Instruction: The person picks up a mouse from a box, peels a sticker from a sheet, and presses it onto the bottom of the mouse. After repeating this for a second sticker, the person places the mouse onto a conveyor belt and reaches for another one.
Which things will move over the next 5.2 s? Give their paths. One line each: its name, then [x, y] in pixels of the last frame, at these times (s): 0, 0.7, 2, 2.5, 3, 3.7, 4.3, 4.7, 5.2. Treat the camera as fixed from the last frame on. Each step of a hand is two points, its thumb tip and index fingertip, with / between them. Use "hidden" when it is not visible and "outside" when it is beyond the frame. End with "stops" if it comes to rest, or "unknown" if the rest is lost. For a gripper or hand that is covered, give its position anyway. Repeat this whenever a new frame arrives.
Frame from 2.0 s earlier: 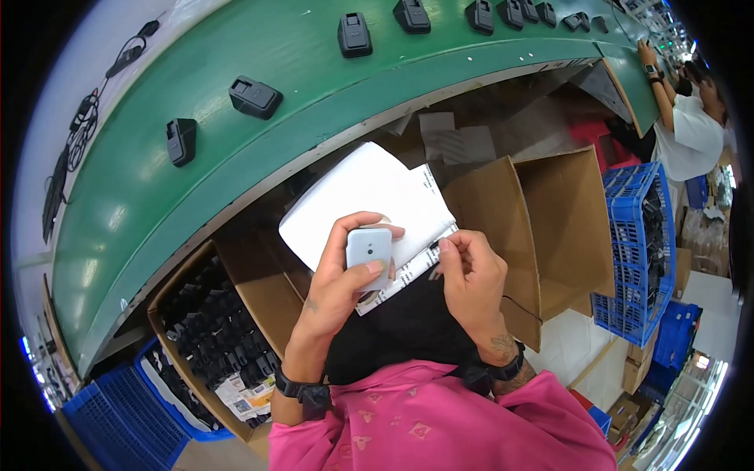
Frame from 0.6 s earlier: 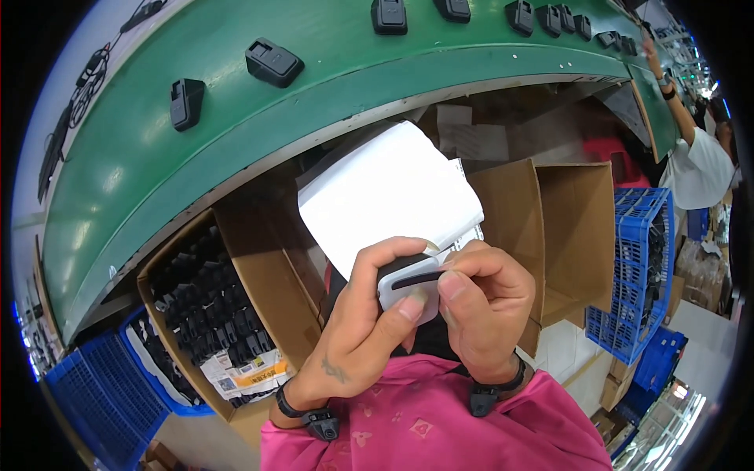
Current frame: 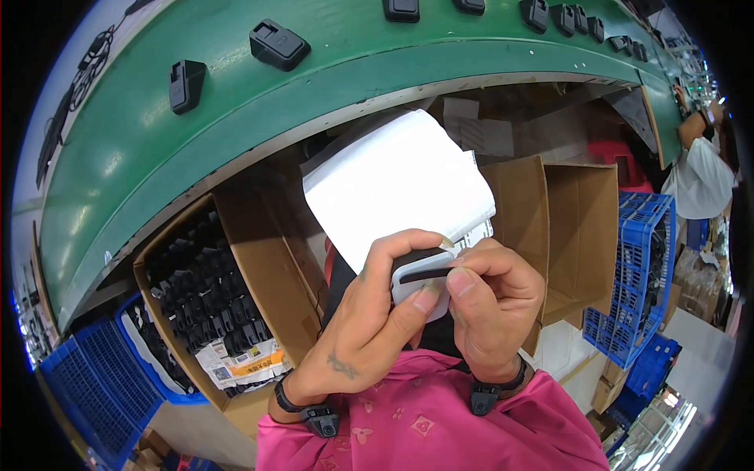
black mouse with pale gray base: [422, 283] [421, 281] [413, 269] [413, 267] [402, 278] [403, 276] [377, 345] [347, 248] [354, 247]
black sticker strip: [424, 274] [423, 273] [418, 266] [416, 264] [400, 260] [396, 255] [360, 272] [342, 281] [356, 280]
left hand: [431, 291]/[428, 240] [430, 288]/[426, 239] [412, 283]/[415, 235] [411, 281]/[415, 235] [393, 273]/[405, 234] [377, 269]/[391, 226] [374, 363]/[374, 307] [334, 248]/[357, 225] [342, 248]/[358, 220]
right hand: [459, 280]/[456, 268] [457, 277]/[455, 266] [442, 270]/[448, 262] [440, 270]/[449, 258] [461, 258]/[450, 244] [459, 264]/[446, 260] [425, 322]/[429, 302] [405, 290]/[413, 268] [409, 285]/[419, 265]

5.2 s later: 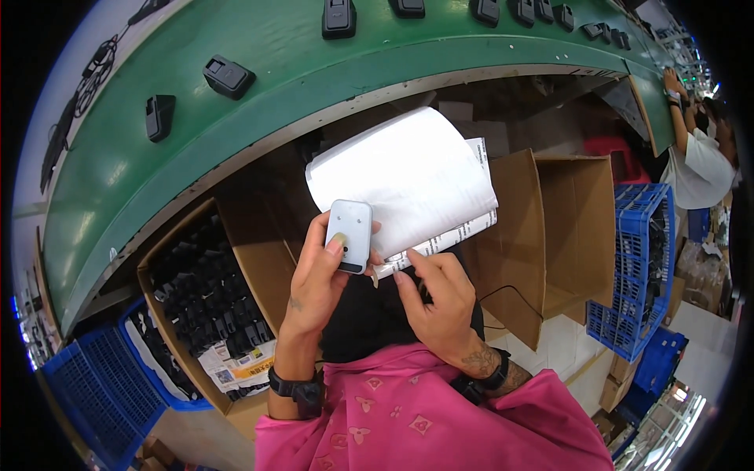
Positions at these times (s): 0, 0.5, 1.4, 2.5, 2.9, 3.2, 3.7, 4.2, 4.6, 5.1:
black mouse with pale gray base: [349, 235] [353, 226] [356, 227] [359, 244] [369, 308] [377, 306] [386, 306] [385, 298] [359, 286] [414, 298]
black sticker strip: [351, 267] [353, 258] [360, 258] [378, 277] hidden hidden hidden hidden hidden hidden
black sticker strip: hidden hidden hidden [422, 303] [440, 282] [437, 279] [433, 270] [429, 257] [493, 237] [426, 296]
left hand: [337, 235]/[353, 211] [340, 227]/[356, 202] [345, 227]/[357, 206] [373, 261]/[356, 203] [375, 326]/[398, 263] [388, 329]/[407, 263] [396, 330]/[416, 265] [390, 321]/[412, 256] [392, 311]/[379, 248] [421, 319]/[407, 251]
right hand: [405, 275]/[413, 253] [404, 267]/[407, 257] [399, 274]/[403, 264] [437, 300]/[450, 293] [458, 288]/[470, 284] [453, 294]/[456, 280] [449, 285]/[451, 272] [448, 265]/[450, 264] [506, 252]/[507, 255] [457, 300]/[459, 296]

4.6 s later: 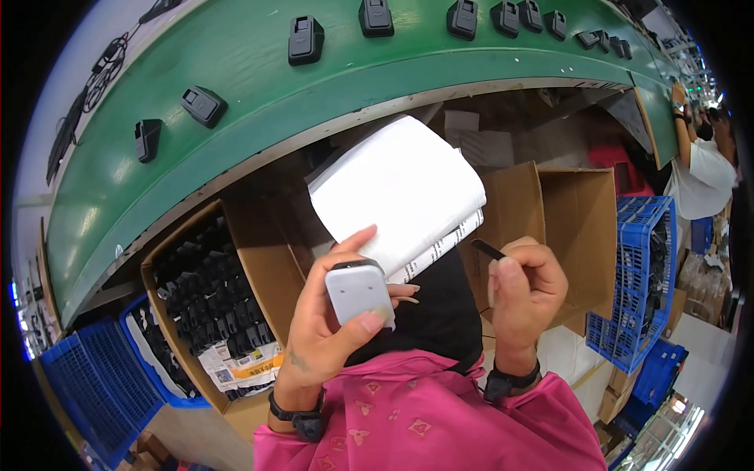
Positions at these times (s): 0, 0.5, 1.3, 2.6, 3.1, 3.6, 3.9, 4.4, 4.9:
black mouse with pale gray base: [358, 294] [410, 307] [409, 304] [402, 298] [401, 294] [393, 286] [391, 284] [339, 290] [224, 353]
white sheet of black stickers: [397, 193] [397, 193] [397, 193] [397, 193] [397, 193] [397, 193] [397, 193] [399, 191] [423, 165]
printed white backing sheet: [441, 247] [441, 247] [441, 247] [441, 247] [441, 247] [441, 247] [441, 247] [424, 263] [464, 229]
black sticker strip: [489, 250] [421, 306] [413, 298] [405, 292] [405, 289] [395, 273] [390, 264] hidden hidden
left hand: [389, 319]/[378, 258] [417, 328]/[405, 262] [419, 322]/[407, 264] [415, 313]/[399, 259] [416, 307]/[397, 256] [405, 299]/[389, 248] [395, 295]/[389, 247] [337, 292]/[335, 270] [234, 349]/[221, 351]
right hand: [501, 264]/[502, 267] [450, 311]/[453, 306] [443, 302]/[450, 299] [432, 292]/[438, 288] [430, 283]/[438, 280] [436, 265]/[436, 264] [448, 249]/[425, 263] [468, 233]/[466, 240] [492, 178]/[488, 166]

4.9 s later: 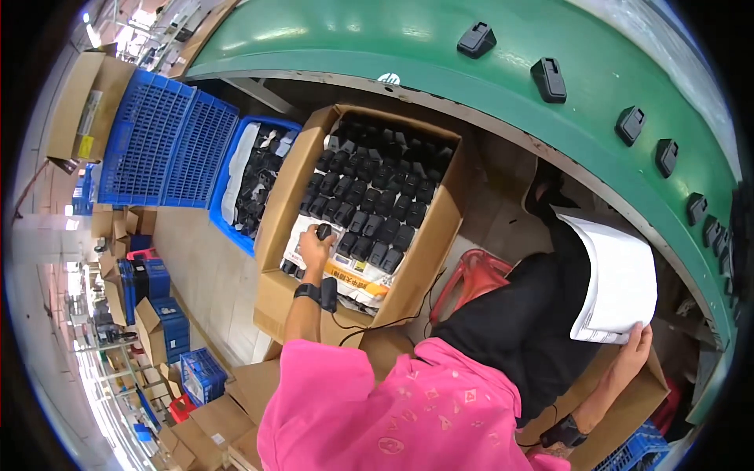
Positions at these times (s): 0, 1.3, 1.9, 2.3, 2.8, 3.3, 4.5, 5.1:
black mouse with pale gray base: [476, 40] [565, 107] [536, 286] [562, 287] [661, 346] [672, 371] [717, 251] [554, 292]
white sheet of black stickers: [615, 274] [610, 282] [621, 287] [641, 298] [652, 370] [644, 359] [676, 391] [641, 375]
printed white backing sheet: [601, 337] [574, 322] [593, 330] [609, 318] [614, 383] [618, 375] [688, 312] [584, 285]
left hand: [336, 238]/[321, 228] [543, 79]/[529, 52] [550, 290]/[546, 258] [583, 304]/[580, 260] [659, 365]/[696, 326] [658, 379]/[695, 355] [700, 258]/[709, 184] [560, 308]/[564, 281]
right hand: [643, 324]/[643, 315] [606, 347]/[605, 343] [618, 348]/[617, 347] [645, 349]/[639, 345] [619, 417]/[643, 356] [634, 399]/[641, 358] [667, 431]/[682, 401] [652, 455]/[674, 425]

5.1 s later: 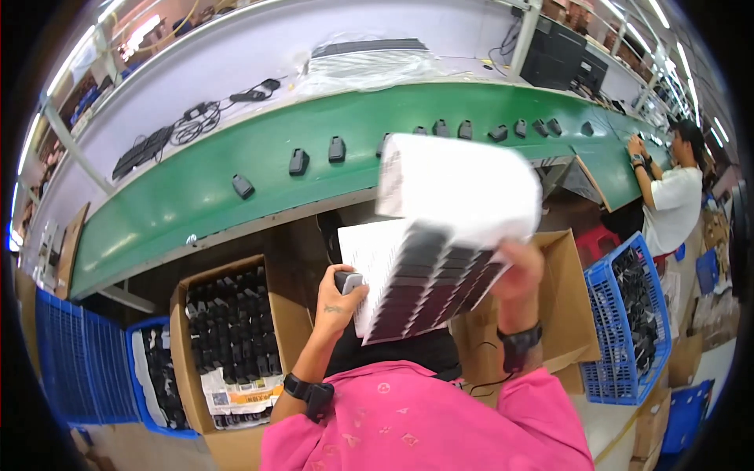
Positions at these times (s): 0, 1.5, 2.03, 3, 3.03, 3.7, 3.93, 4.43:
black mouse with pale gray base: [349, 283] [352, 269] [359, 268] [337, 281] [338, 280] [301, 289] [312, 273] [297, 278]
white sheet of black stickers: [436, 247] [368, 248] [368, 248] [346, 257] [347, 255] [357, 266] [375, 258] [375, 258]
printed white backing sheet: [368, 261] [417, 237] [417, 237] [375, 265] [376, 263] [458, 256] [439, 222] hidden
black sticker strip: hidden hidden [400, 264] hidden hidden hidden [465, 227] [439, 242]
left hand: [363, 287]/[351, 272] [364, 274]/[343, 250] [370, 269]/[361, 255] [343, 277]/[334, 269] [345, 277]/[335, 270] [321, 282]/[296, 279] [330, 263]/[306, 261] [307, 270]/[291, 266]
right hand: [514, 245]/[488, 218] [402, 281]/[400, 264] [412, 265]/[414, 261] [402, 286]/[407, 286] [404, 286]/[410, 286] [484, 230]/[485, 235] [475, 227]/[477, 231] [445, 249]/[447, 249]

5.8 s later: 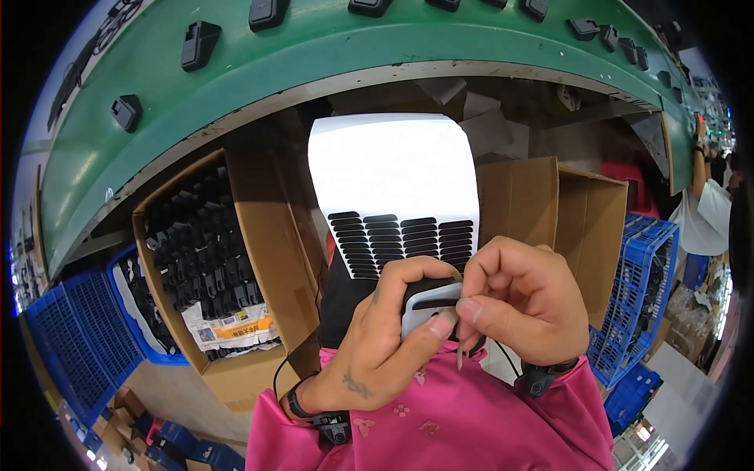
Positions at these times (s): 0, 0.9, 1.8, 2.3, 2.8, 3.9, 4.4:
black mouse with pale gray base: [429, 307] [430, 297] [417, 283] [408, 296] [357, 268] [342, 280] [409, 287]
black mouse: [127, 113] [127, 113] [114, 123] [130, 90] stops
black sticker strip: [435, 303] [435, 295] [408, 283] hidden hidden hidden hidden
black sticker strip: hidden hidden hidden hidden hidden [425, 265] [412, 287]
left hand: [444, 319]/[440, 271] [434, 312]/[434, 261] [142, 103]/[121, 98] [332, 265]/[307, 171] [385, 282]/[371, 257] [366, 288]/[338, 230] [426, 300]/[408, 250]
right hand: [467, 304]/[474, 299] [462, 290]/[474, 288] [427, 303]/[428, 288] [422, 314]/[430, 279] [404, 238]/[406, 211] [447, 270]/[451, 258] [440, 288]/[448, 280]

